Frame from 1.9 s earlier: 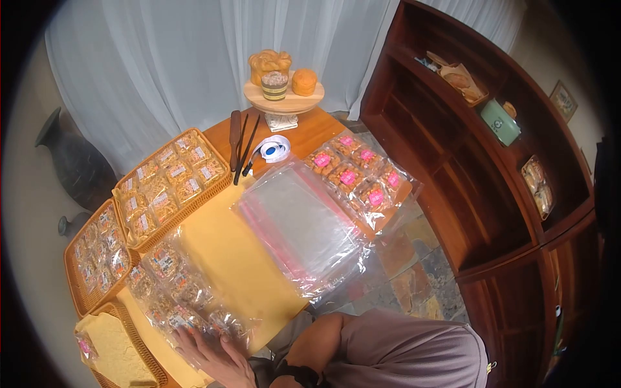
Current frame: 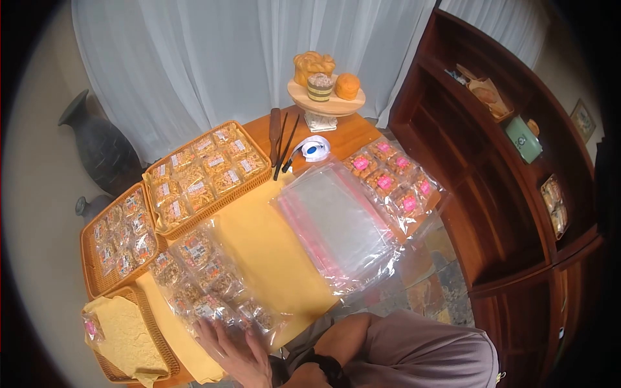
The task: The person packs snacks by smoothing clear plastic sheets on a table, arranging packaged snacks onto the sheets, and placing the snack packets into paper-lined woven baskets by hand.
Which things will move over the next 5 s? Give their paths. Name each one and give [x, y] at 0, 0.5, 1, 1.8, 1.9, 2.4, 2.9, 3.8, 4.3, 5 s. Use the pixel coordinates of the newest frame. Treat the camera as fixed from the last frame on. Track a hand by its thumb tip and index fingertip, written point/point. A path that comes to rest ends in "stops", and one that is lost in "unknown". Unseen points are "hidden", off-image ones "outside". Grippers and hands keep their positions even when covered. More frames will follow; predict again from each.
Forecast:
wrapped round nut snack: [256, 317] [256, 317] [258, 321] [279, 350] [284, 370] [209, 359] [95, 290] [108, 279] hidden hidden
left hand: [250, 330]/[214, 317] [243, 327]/[212, 317] [239, 329]/[221, 321] [279, 370]/[273, 367] [282, 387]/[269, 384] [206, 387]/[190, 376] [88, 301]/[88, 295] [102, 285]/[103, 282] [112, 273]/[110, 275] [100, 321]/[98, 315]

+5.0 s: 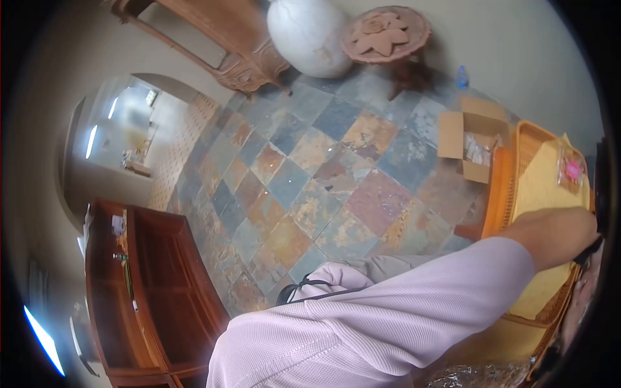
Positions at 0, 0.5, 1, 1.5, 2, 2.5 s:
left hand: [574, 217]/[574, 198] [585, 242]/[589, 217] [514, 290]/[525, 270] [338, 289]/[351, 270] [346, 296]/[355, 280] [352, 310]/[365, 295]

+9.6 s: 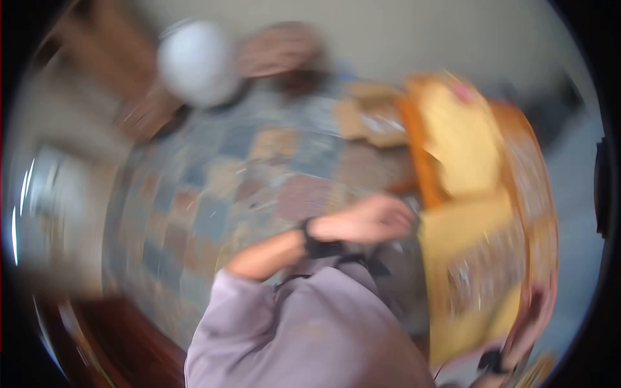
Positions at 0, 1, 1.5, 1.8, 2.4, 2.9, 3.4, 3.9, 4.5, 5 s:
wrapped round nut snack: [466, 275] [466, 275] [470, 276] [466, 265] [477, 197] [458, 202] [459, 203] [467, 191] [477, 173] [525, 124]
left hand: [403, 231]/[409, 219] [429, 295]/[449, 279] [444, 282]/[467, 266] [441, 284]/[450, 271] [464, 200]/[452, 195] [449, 201]/[446, 203] [452, 206]/[450, 205] [456, 195]/[455, 198] [463, 171]/[460, 170] [520, 124]/[518, 121]
right hand: [551, 292]/[550, 269] [487, 338]/[489, 321] [475, 328]/[487, 312] [470, 308]/[476, 299] [449, 292]/[464, 283] [446, 297]/[469, 288] [443, 298]/[464, 293] [449, 297]/[465, 291] [449, 302]/[465, 296] [446, 302]/[459, 295]

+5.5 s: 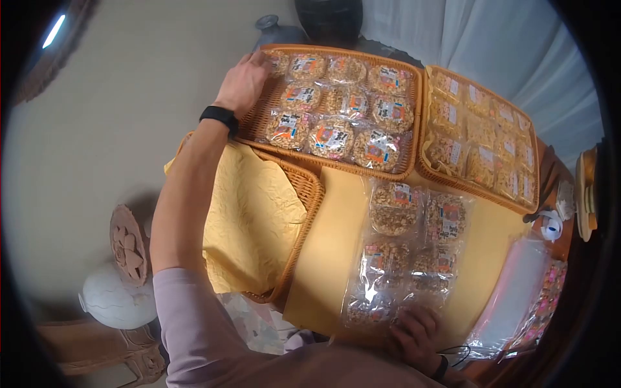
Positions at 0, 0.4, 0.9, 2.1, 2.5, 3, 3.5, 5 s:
wrapped round nut snack: [423, 307] [423, 307] [423, 307] [423, 307] [423, 307] [414, 315] [396, 326] [263, 95]
left hand: [257, 76]/[267, 64] [269, 81]/[276, 64] [274, 84]/[274, 55] [315, 104]/[297, 85] [362, 379]/[370, 369] [391, 348]/[403, 337] [393, 353]/[407, 335] [266, 116]/[269, 83]
right hand: [389, 340]/[395, 329] [389, 340]/[394, 330] [391, 340]/[395, 330] [392, 340]/[395, 331] [399, 342]/[410, 331] [419, 338]/[444, 323] [421, 336]/[444, 316] [422, 335]/[438, 309]

